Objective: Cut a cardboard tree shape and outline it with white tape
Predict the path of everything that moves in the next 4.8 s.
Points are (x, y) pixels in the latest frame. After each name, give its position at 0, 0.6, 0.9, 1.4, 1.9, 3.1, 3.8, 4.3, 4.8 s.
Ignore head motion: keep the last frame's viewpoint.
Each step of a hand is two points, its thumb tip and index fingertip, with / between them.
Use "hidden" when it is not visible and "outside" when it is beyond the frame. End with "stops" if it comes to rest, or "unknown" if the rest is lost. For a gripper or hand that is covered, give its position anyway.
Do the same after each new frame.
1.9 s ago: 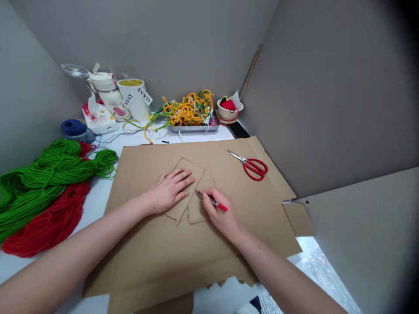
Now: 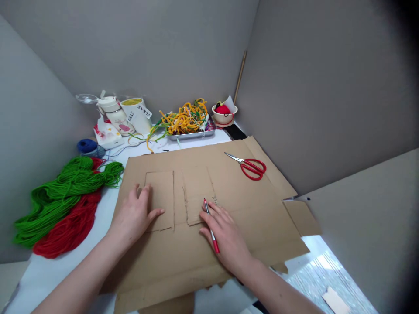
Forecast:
red and silver pen: (211, 229) (229, 229) (236, 234) (235, 258) hidden (219, 183) (217, 184) (217, 185) (234, 178)
cardboard piece with red barcode side: (159, 201) (149, 201) (172, 224) (199, 228) (228, 186) (212, 185) (211, 187) (213, 187) (216, 188)
left hand: (161, 206)/(151, 186) (142, 196)/(131, 182) (163, 220)/(155, 204) (195, 237)/(189, 215) (205, 236)/(211, 218) (205, 230)/(210, 211) (191, 185)/(199, 179) (189, 179)/(202, 180) (190, 176)/(199, 176)
right hand: (202, 229)/(199, 216) (220, 226)/(214, 214) (219, 237)/(217, 227) (217, 268)/(220, 271) (245, 186)/(255, 188) (215, 189)/(207, 181) (214, 191)/(203, 180) (212, 192)/(204, 180) (214, 195)/(225, 179)

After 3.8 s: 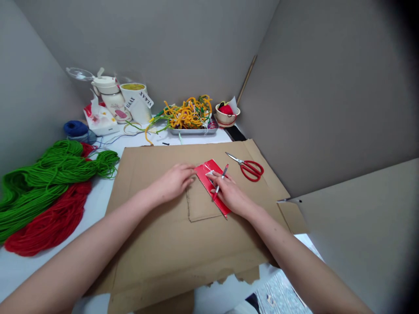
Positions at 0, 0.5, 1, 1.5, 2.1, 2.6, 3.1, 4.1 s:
red and silver pen: (221, 182) (220, 183) (237, 178) (254, 181) (265, 184) (261, 185) (246, 187) (236, 184)
cardboard piece with red barcode side: (215, 185) (216, 185) (219, 186) (224, 187) (242, 177) (239, 179) (227, 184) (219, 186)
left hand: (196, 181)/(203, 176) (192, 175)/(205, 177) (193, 172)/(202, 173) (196, 194)/(200, 193) (201, 219)/(204, 206) (200, 220)/(205, 205) (203, 220)/(205, 201) (212, 219)/(209, 191)
right hand: (216, 189)/(207, 177) (215, 190)/(207, 178) (216, 193)/(227, 178) (226, 196)/(243, 188) (249, 181)/(264, 181) (246, 183)/(260, 182) (235, 189)/(247, 186) (226, 187)/(235, 187)

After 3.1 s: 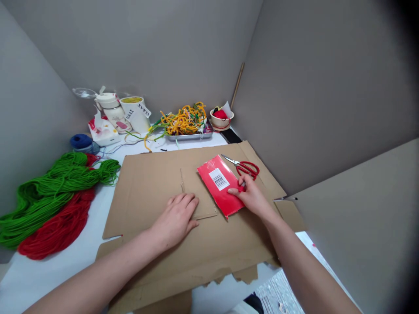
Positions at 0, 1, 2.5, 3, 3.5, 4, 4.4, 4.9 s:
red and silver pen: (240, 187) (232, 185) (227, 183) stops
left hand: (199, 221)/(201, 202) (207, 219)/(205, 192) (204, 184)/(200, 177) (204, 184)/(200, 177) (204, 184)/(200, 177) (204, 184)/(199, 177) (207, 187)/(202, 177) (208, 187)/(202, 177)
right hand: (229, 189)/(241, 186) (221, 188)/(230, 187) (221, 190)/(226, 186) (220, 190)/(226, 185) stops

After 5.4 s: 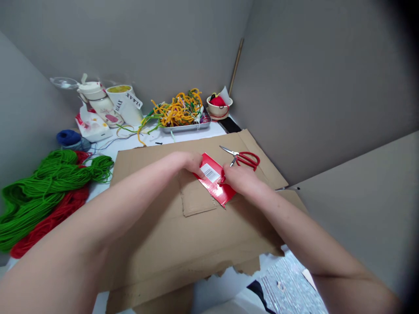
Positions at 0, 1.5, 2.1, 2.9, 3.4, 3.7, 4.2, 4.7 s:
red and silver pen: (227, 175) (209, 183) (208, 184) (226, 202) (242, 184) (242, 174) (251, 150) (234, 153)
cardboard piece with red barcode side: (215, 180) (217, 174) (217, 174) (217, 178) (215, 178) (217, 175) (227, 152) (221, 150)
left hand: (207, 181)/(200, 170) (204, 178)/(199, 171) (203, 179)/(200, 170) (205, 181)/(201, 167) (207, 181)/(199, 171) (204, 165)/(198, 162) (170, 188)/(169, 182) (169, 184)/(167, 174)
right hand: (220, 179)/(227, 173) (203, 182)/(199, 181) (202, 183)/(198, 183) (219, 200)/(218, 205) (231, 188)/(228, 183) (220, 198)/(231, 187) (227, 168)/(238, 159) (217, 174)/(223, 168)

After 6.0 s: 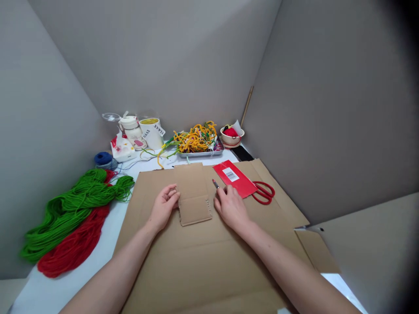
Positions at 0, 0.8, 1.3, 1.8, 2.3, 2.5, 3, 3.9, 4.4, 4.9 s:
red and silver pen: (217, 186) (221, 191) (222, 192) (222, 192) (222, 192) (222, 192) (222, 192) (222, 192) (222, 192) (225, 191)
cardboard piece with red barcode side: (234, 179) (234, 179) (234, 179) (234, 178) (233, 177) (233, 175) (210, 258) (205, 244) (204, 241) (205, 239)
left hand: (181, 193)/(178, 187) (180, 193)/(178, 187) (181, 193)/(179, 187) (181, 194)/(179, 187) (182, 197)/(181, 188) (183, 200)/(181, 189) (175, 257)/(183, 236) (196, 262)/(205, 239) (197, 257)/(205, 236) (198, 256)/(206, 236)
right hand: (218, 198)/(219, 196) (229, 193)/(225, 194) (236, 189)/(233, 190) (240, 191)/(237, 191) (234, 197)/(246, 174) (235, 192)/(246, 173) (261, 294)/(224, 246) (222, 229)/(219, 223) (221, 195)/(223, 183) (223, 193)/(218, 189)

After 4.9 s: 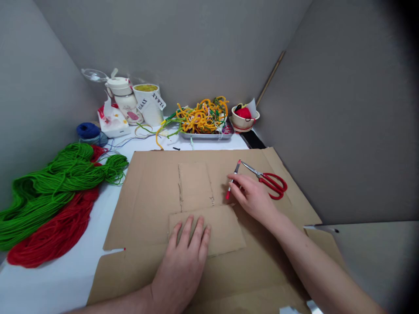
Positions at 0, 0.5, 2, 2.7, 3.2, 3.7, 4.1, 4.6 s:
red and silver pen: (233, 181) (234, 187) (216, 194) (218, 193) (218, 194) (217, 192) (219, 191) (240, 176)
right hand: (233, 184)/(226, 179) (230, 191)/(228, 186) (213, 200)/(207, 193) (214, 199)/(208, 191) (214, 198)/(207, 190) (214, 199)/(207, 190) (215, 197)/(210, 189) (240, 174)/(229, 174)

